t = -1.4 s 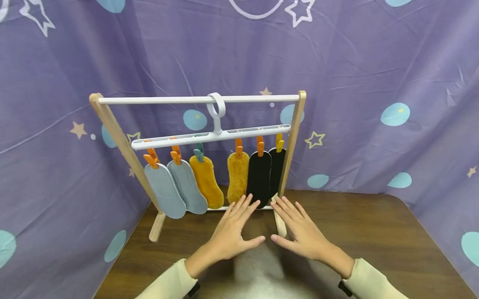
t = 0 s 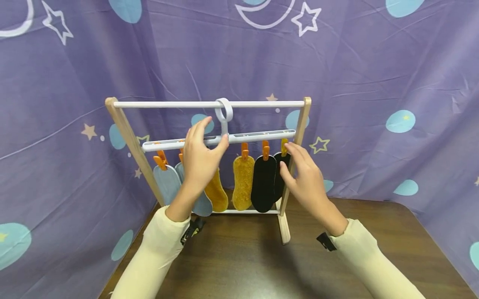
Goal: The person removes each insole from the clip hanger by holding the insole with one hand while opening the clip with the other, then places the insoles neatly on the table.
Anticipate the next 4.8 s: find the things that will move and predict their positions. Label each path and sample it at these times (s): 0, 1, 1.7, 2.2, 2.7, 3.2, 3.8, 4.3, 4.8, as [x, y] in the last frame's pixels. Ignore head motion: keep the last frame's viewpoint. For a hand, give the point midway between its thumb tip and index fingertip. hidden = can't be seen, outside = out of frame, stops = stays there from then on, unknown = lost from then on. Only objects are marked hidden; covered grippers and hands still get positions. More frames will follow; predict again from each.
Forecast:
black insole: [279, 176] [279, 176] [279, 176] [279, 176] [279, 176] [266, 186] [267, 190] [267, 192] [273, 196]
white clip hanger: [225, 139] [222, 138] [209, 141] [209, 140] [210, 138] stops
yellow clip: [284, 148] [280, 149] [268, 155] [269, 154] [271, 158] stops
left hand: [214, 126] [219, 126] [206, 126] [205, 126] [205, 125] [201, 124] [250, 158] [261, 163] [265, 158]
right hand: [278, 154] [277, 149] [266, 154] [270, 157] [272, 161] [269, 170] [271, 189] [272, 194] [279, 196]

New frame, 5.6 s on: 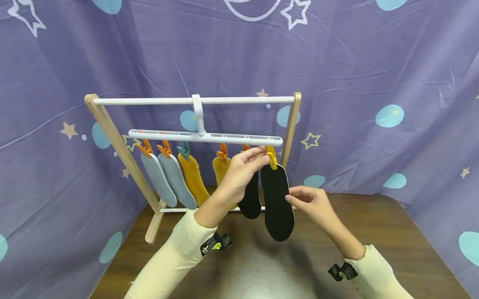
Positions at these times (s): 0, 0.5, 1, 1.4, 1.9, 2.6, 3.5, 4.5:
black insole: [277, 202] [272, 204] [268, 206] stops
right hand: [280, 196] [275, 199] [273, 202] [270, 201] stops

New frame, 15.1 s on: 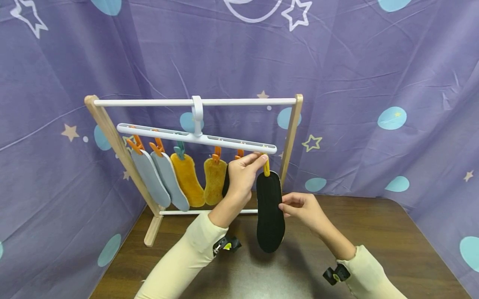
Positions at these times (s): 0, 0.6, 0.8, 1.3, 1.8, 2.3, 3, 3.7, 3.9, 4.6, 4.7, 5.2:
black insole: [270, 212] [270, 212] [272, 212] [276, 212] [280, 212] [282, 212] [290, 212] [297, 212] [297, 214] [301, 219] stops
right hand: [273, 206] [274, 207] [275, 207] [280, 207] [283, 207] [285, 207] [293, 206] [300, 206] [301, 207] [303, 211] stops

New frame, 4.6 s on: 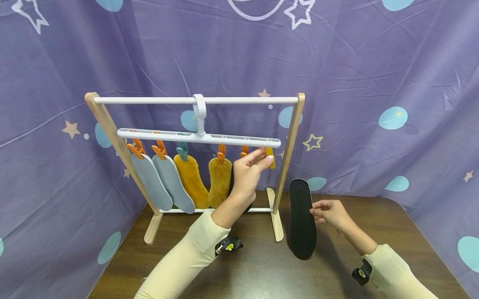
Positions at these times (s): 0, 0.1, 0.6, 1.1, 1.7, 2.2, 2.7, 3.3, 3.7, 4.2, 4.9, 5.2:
black insole: [302, 218] [303, 219] [304, 221] [304, 221] [302, 222] [302, 223] [301, 223] [300, 225] [300, 226] stops
right hand: [304, 210] [304, 211] [305, 213] [306, 213] [304, 214] [304, 215] [303, 215] [302, 217] [302, 219] stops

